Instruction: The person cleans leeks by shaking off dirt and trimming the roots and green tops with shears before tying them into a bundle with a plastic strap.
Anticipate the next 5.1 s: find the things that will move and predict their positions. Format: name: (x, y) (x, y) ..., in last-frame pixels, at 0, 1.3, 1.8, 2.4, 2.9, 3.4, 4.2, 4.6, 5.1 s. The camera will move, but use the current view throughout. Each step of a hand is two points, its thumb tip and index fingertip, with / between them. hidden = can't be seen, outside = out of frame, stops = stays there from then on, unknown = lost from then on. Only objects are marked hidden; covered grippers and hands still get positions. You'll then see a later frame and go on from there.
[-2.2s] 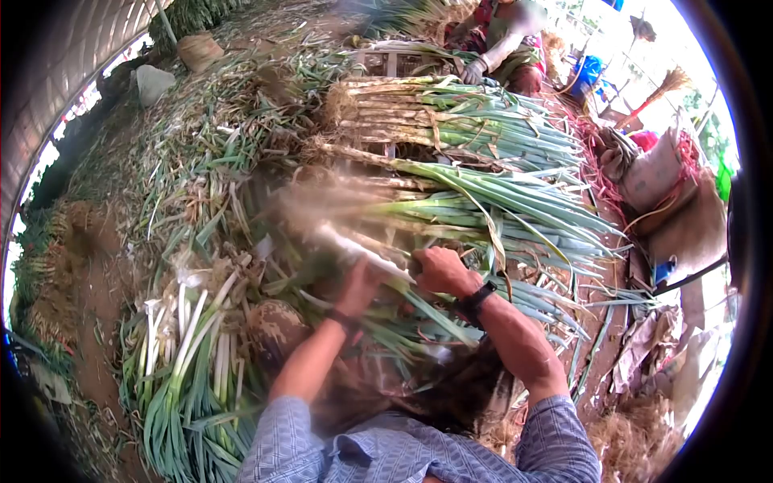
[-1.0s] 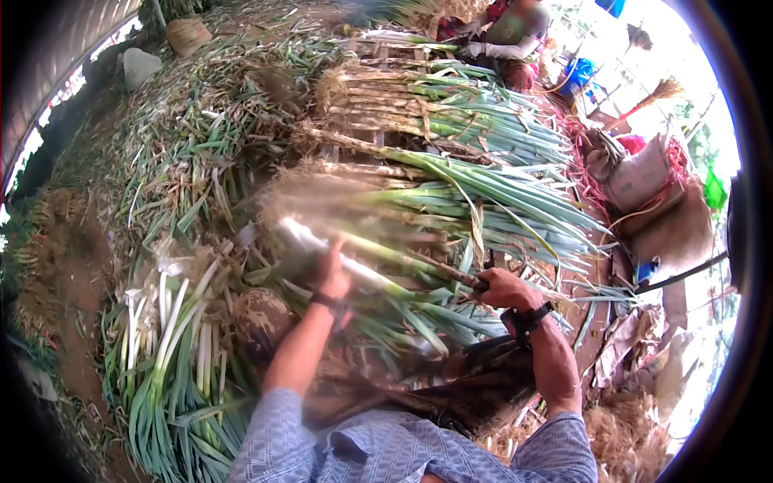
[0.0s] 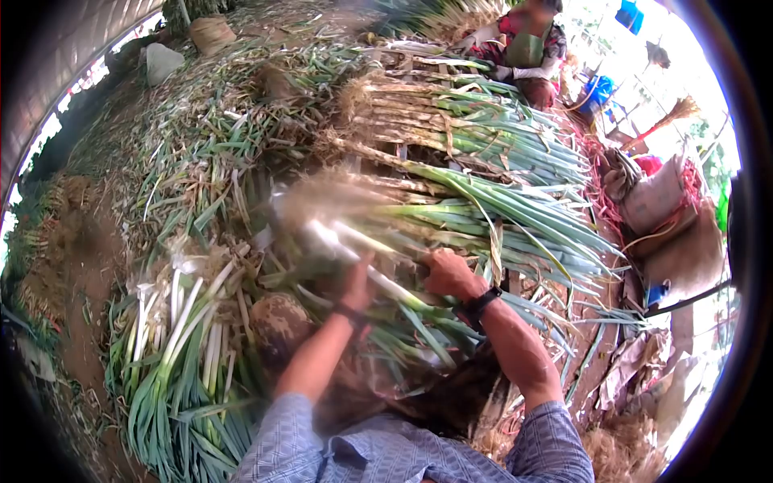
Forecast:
slim metal leek-cleaning tool: (413, 258) (415, 275) (404, 276) (410, 271) (407, 263) (416, 273) (433, 291) (457, 288) (397, 291)
bunch of peeled leeks: (393, 287) (400, 279) (401, 280) (400, 284) (398, 283) (409, 294) (419, 295) (413, 294) (407, 301)
left hand: (373, 253)/(374, 252) (384, 263)/(388, 264) (385, 268)/(385, 263) (381, 258)/(392, 255) (384, 262)/(393, 258) (404, 285)/(411, 279) (424, 277)/(424, 276) (405, 265)/(403, 267) (399, 269)/(400, 271)
right hand: (427, 278)/(421, 269) (422, 285)/(425, 281) (415, 284)/(418, 280) (429, 286)/(421, 271) (418, 274)/(415, 264) (434, 288)/(431, 278) (446, 308)/(452, 304) (471, 305)/(478, 302) (403, 300)/(414, 298)

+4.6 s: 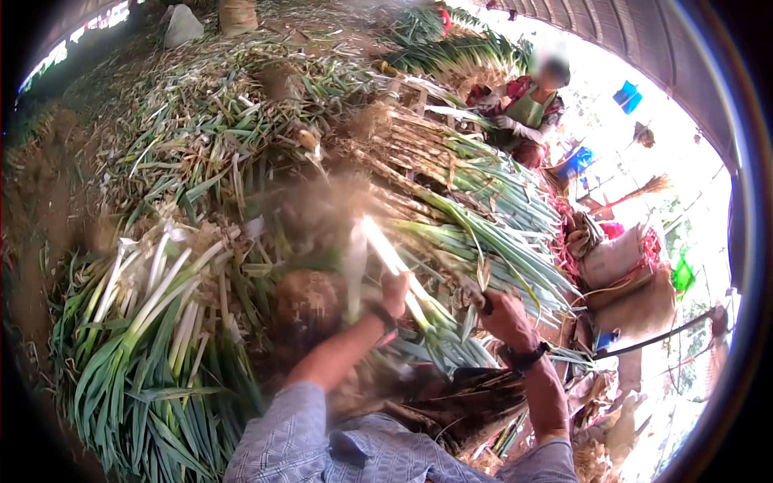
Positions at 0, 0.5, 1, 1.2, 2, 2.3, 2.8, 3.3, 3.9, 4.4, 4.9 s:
slim metal leek-cleaning tool: (466, 287) (416, 285) (420, 287) (426, 287) (422, 286) (453, 285) (444, 295) (449, 302) (428, 300) (435, 297) (441, 294)
bunch of peeled leeks: (413, 297) (412, 301) (408, 297) (407, 296) (404, 291) (395, 263) (498, 130) (322, 253) (312, 264) (282, 278) (296, 296)
left hand: (411, 270)/(407, 272) (409, 271)/(411, 273) (404, 271)/(404, 275) (400, 270)/(401, 278) (394, 259)/(394, 261) (371, 216)/(367, 216) (396, 140)/(407, 124) (319, 263)/(324, 251) (309, 260)/(305, 245) (267, 277)/(273, 251) (295, 304)/(294, 280)
right hand: (478, 302)/(481, 301) (421, 293)/(428, 293) (428, 303)/(433, 298) (441, 305)/(442, 302) (441, 297)/(433, 284) (465, 308)/(464, 301) (460, 316)/(458, 310) (466, 323)/(466, 319) (447, 323)/(448, 317) (454, 319)/(453, 315) (457, 315)/(457, 310)

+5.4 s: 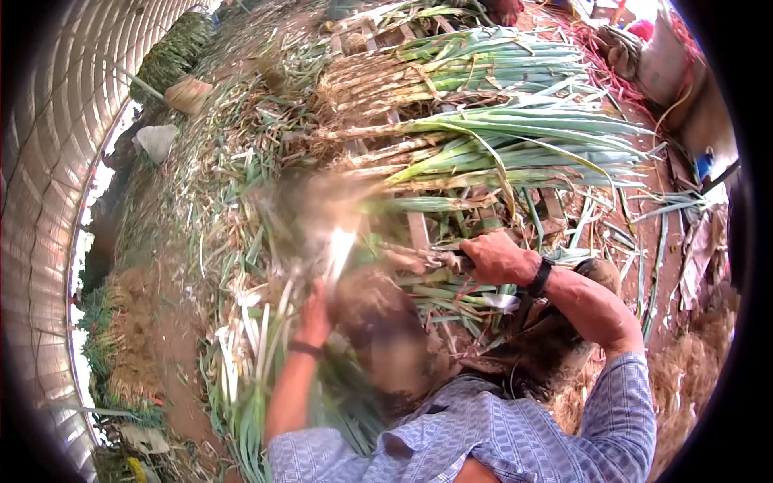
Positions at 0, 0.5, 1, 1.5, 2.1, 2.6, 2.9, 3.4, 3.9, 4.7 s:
slim metal leek-cleaning tool: (442, 256) (454, 236) (463, 217) (487, 192) (503, 197) (516, 198) (521, 191) (521, 190) (515, 191) (517, 228)
bunch of peeled leeks: (320, 312) (251, 356) (233, 393) (253, 393) stops
bunch of unpeeled leeks: (441, 165) (441, 165) (441, 165) (441, 165) (444, 146) (454, 146) (453, 140) (460, 148) (458, 166) (456, 194)
left hand: (327, 304)/(319, 283) (250, 352)/(234, 326) (243, 341)/(232, 335) (394, 199)/(394, 200) (377, 149)/(382, 150) (424, 182)/(425, 181) (425, 171)/(404, 151) (450, 169)/(443, 145) (454, 190)/(446, 157) (422, 219)/(419, 205)
right hand: (468, 262)/(475, 257) (485, 252)/(486, 243) (491, 237)/(495, 231) (507, 214)/(516, 210) (525, 220)/(529, 216) (537, 221)/(542, 216) (542, 217)/(544, 213) (539, 212)/(542, 209) (539, 220)/(537, 215) (546, 244)/(546, 236)

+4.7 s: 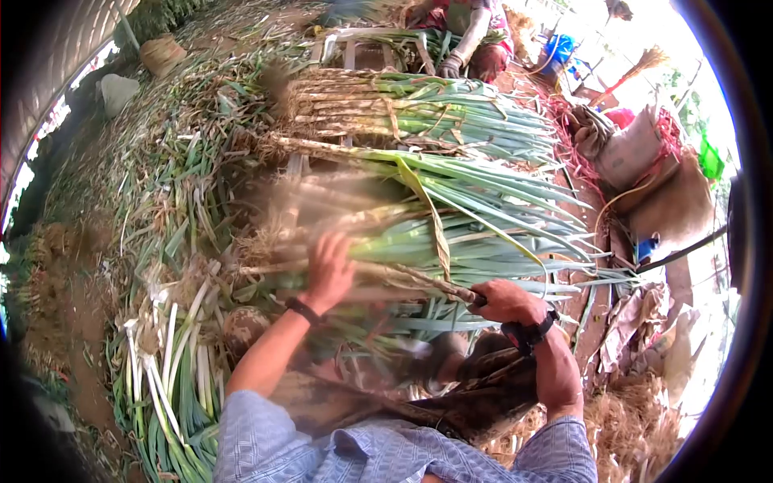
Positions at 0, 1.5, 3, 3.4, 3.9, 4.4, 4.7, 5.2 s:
slim metal leek-cleaning tool: (447, 287) (441, 292) (389, 281) (372, 270) (370, 272) (382, 277) (398, 284) (401, 283)
bunch of peeled leeks: (344, 266) (317, 264) (356, 271) (365, 279) (365, 286) (360, 287) (352, 295) (341, 311)
left hand: (352, 259)/(353, 244) (290, 226)/(302, 234) (334, 256)/(334, 255) (333, 250)/(335, 250) (344, 267)/(347, 268) (331, 265)/(341, 265) (331, 265)/(342, 263) (331, 271)/(337, 274)
right hand: (474, 308)/(475, 300) (466, 310)/(474, 302) (407, 298)/(412, 293) (382, 280)/(388, 276) (381, 283)/(387, 280) (401, 295)/(409, 289) (417, 301)/(422, 292) (419, 295)/(428, 289)

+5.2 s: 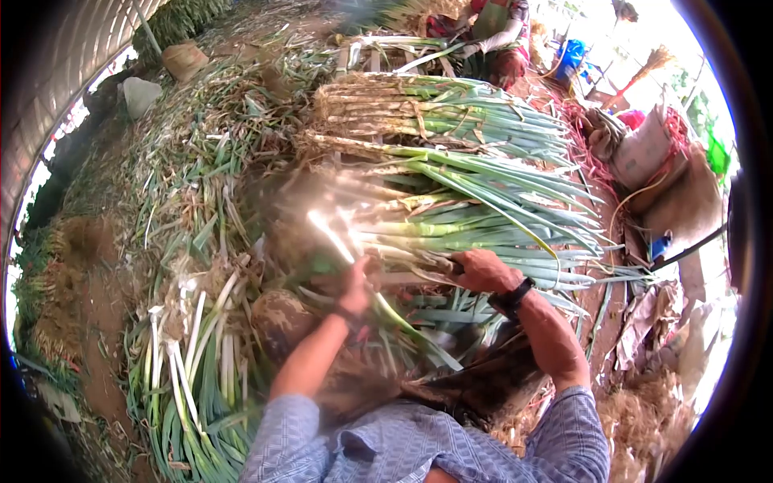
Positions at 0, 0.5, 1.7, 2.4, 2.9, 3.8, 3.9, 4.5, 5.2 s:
slim metal leek-cleaning tool: (434, 262) (486, 279) (464, 274) (424, 269) (416, 274) (410, 263) stops
bunch of peeled leeks: (374, 293) (392, 294) (401, 287) (402, 293) (387, 290) stops
left hand: (365, 255)/(372, 258) (385, 256)/(389, 257) (368, 261)/(384, 262) (395, 282)/(401, 285) (342, 259)/(353, 257) (369, 273)/(349, 259) (357, 263)/(353, 259) (356, 269)/(351, 263) (341, 265)/(354, 261)
right hand: (450, 273)/(458, 268) (503, 297)/(510, 292) (482, 290)/(483, 282) (442, 281)/(442, 276) (422, 282)/(422, 269) (413, 271)/(415, 265) (411, 272)/(412, 267) (418, 276)/(414, 268) (420, 273)/(419, 268)

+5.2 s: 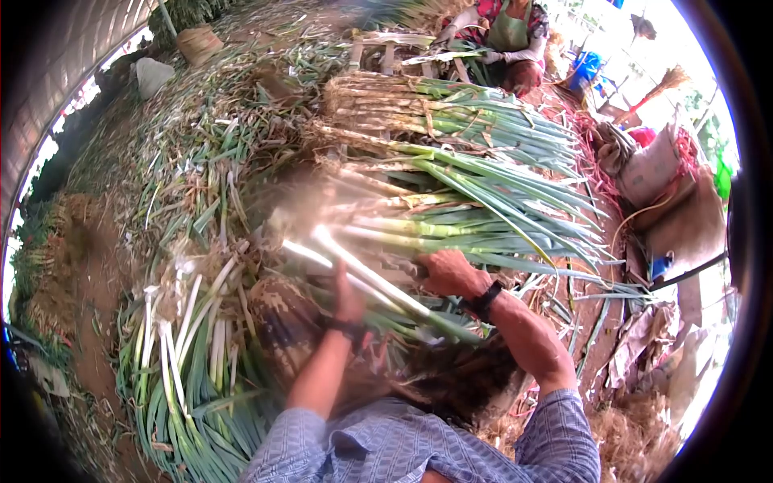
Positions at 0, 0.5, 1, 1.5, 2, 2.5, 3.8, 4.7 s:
slim metal leek-cleaning tool: (406, 266) (414, 252) (396, 243) (385, 238) (398, 251) (421, 254) (461, 261) (439, 257)
bunch of peeled leeks: (382, 287) (375, 276) (371, 274) (367, 271) (372, 277) (377, 279) stops
left hand: (338, 258)/(351, 255) (341, 232)/(345, 230) (336, 234)/(342, 232) (326, 229)/(341, 225) (338, 247)/(352, 244) (340, 248)/(352, 245) (340, 245)/(355, 245) (338, 240)/(353, 236)
right hand: (416, 273)/(416, 267) (422, 263)/(429, 266) (409, 253)/(411, 253) (396, 252)/(373, 220) (404, 262)/(392, 249) (441, 267)/(440, 263) (481, 282)/(488, 278) (455, 274)/(462, 272)

